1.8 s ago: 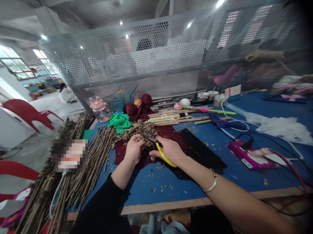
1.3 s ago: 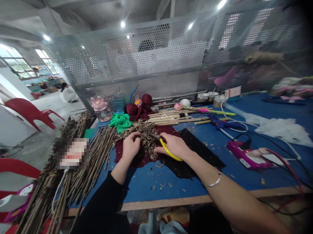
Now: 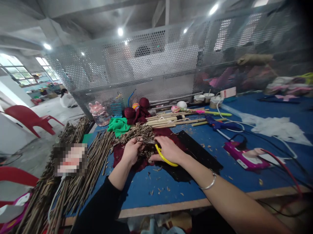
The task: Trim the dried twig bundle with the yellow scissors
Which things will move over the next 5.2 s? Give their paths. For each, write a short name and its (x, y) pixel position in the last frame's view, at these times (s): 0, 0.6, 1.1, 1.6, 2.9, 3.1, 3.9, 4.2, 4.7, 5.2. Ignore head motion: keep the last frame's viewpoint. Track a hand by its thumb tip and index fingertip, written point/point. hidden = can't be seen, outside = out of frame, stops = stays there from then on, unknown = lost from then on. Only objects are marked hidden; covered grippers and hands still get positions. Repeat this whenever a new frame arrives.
yellow and red handled scissors: (157, 147) (155, 148) (160, 146) (163, 141) (162, 142) (162, 143) (164, 146) (157, 148) stops
dried twig bundle: (142, 138) (142, 139) (145, 145) (146, 142) (142, 140) (143, 143) (144, 143) (142, 142) stops
left hand: (145, 140)/(142, 139) (141, 140)/(136, 139) (138, 145)/(142, 136) (137, 145)/(139, 135) (152, 155)/(151, 154) (136, 140)/(134, 137) (138, 138)/(137, 135) (145, 143)/(144, 144) (144, 143)/(143, 144) (141, 139)/(140, 139)
right hand: (151, 160)/(154, 141) (149, 153)/(153, 148) (153, 153)/(157, 141) (155, 145)/(159, 137) (155, 146)/(159, 138) (154, 147)/(159, 139) (155, 151)/(158, 147) (150, 159)/(152, 145) (149, 155)/(152, 150) (149, 154)/(155, 146)

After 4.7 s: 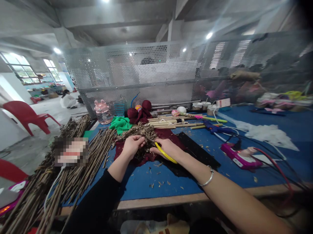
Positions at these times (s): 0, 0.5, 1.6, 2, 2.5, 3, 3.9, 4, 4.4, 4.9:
left hand: (147, 138)/(145, 139) (143, 135)/(142, 135) (145, 139)/(140, 136) (133, 135)/(134, 136) (145, 139)/(142, 134) (144, 137)/(145, 140) (142, 138)/(144, 138) (143, 138)/(145, 138) (141, 136)/(140, 135) (144, 138)/(144, 139)
right hand: (151, 150)/(154, 146) (151, 149)/(156, 143) (151, 148)/(156, 147) (153, 146)/(159, 141) (155, 148)/(160, 141) (153, 149)/(157, 140) (151, 151)/(155, 143) (152, 149)/(156, 143) (153, 149)/(157, 141) (152, 149)/(157, 146)

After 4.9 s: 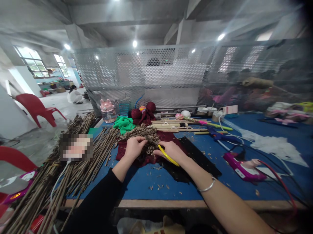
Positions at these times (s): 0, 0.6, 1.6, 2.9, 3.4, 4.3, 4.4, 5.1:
yellow and red handled scissors: (160, 148) (167, 139) (158, 146) (158, 146) (157, 148) (162, 145) (162, 145) (157, 148)
left hand: (146, 141)/(146, 141) (149, 141)/(153, 140) (148, 137)/(142, 135) (148, 137)/(145, 135) (148, 138)/(141, 136) (142, 141)/(140, 137) (142, 139)/(140, 135) (149, 141)/(145, 139)
right hand: (154, 151)/(159, 149) (160, 142)/(164, 138) (150, 153)/(154, 142) (150, 152)/(154, 140) (151, 150)/(156, 148) (154, 149)/(160, 141) (154, 150)/(159, 142) (150, 152)/(156, 146)

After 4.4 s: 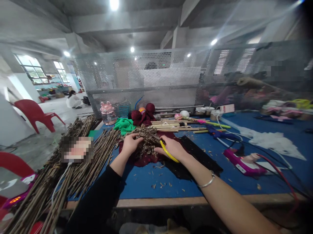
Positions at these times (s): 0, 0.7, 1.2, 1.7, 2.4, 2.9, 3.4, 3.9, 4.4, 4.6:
left hand: (143, 138)/(141, 135) (150, 140)/(146, 139) (151, 138)/(148, 139) (152, 143)/(147, 137) (148, 137)/(149, 142) (151, 141)/(151, 147) (150, 141)/(149, 149) (148, 140)/(147, 148) (137, 132)/(139, 133) (140, 134)/(140, 137)
right hand: (155, 149)/(160, 141) (151, 151)/(157, 146) (152, 150)/(157, 147) (154, 148)/(160, 148) (153, 149)/(157, 148) (152, 151)/(158, 149) (152, 151)/(159, 149) (153, 149)/(159, 150) stops

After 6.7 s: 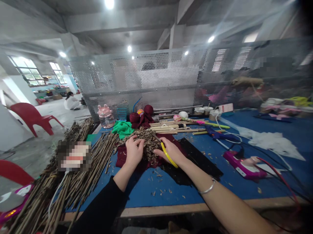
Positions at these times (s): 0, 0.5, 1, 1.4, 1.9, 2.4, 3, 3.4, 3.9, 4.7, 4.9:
yellow and red handled scissors: (163, 146) (158, 149) (157, 150) (157, 150) (158, 149) (158, 149) (158, 149) (157, 150) (167, 143) stops
dried twig bundle: (148, 142) (144, 138) (143, 138) (143, 138) (144, 138) (144, 138) (144, 138) (144, 138) (147, 145) stops
left hand: (144, 141)/(145, 141) (151, 145)/(153, 149) (148, 145)/(151, 147) (147, 144)/(151, 146) (148, 144)/(150, 147) (148, 143)/(150, 146) (147, 143)/(150, 145) (147, 144)/(150, 147) (147, 159)/(141, 146) (139, 146)/(136, 139) (140, 154)/(142, 143)
right hand: (154, 151)/(159, 141) (150, 155)/(154, 143) (150, 156)/(154, 144) (150, 156)/(154, 146) (152, 151)/(155, 147) (151, 154)/(155, 148) (151, 153)/(155, 149) (150, 155)/(154, 149) (160, 143)/(163, 141) (158, 145)/(162, 142) (157, 146)/(161, 142)

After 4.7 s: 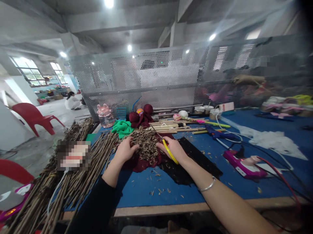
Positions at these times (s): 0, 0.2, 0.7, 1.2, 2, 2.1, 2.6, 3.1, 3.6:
yellow and red handled scissors: (164, 143) (164, 143) (161, 145) (161, 146) (159, 149) (158, 149) stops
left hand: (138, 146)/(135, 139) (139, 153)/(141, 142) (136, 146)/(136, 140) (141, 147)/(140, 136) (141, 140)/(141, 137) (143, 141)/(143, 138) (147, 144)/(142, 140) (146, 146)/(140, 141) (144, 139)/(140, 139)
right hand: (157, 145)/(161, 141) (156, 145)/(160, 141) (154, 149)/(159, 143) (155, 148)/(159, 143) (152, 157)/(156, 144) (151, 158)/(155, 145) (150, 156)/(155, 148) (151, 153)/(158, 154) (152, 152)/(157, 152)

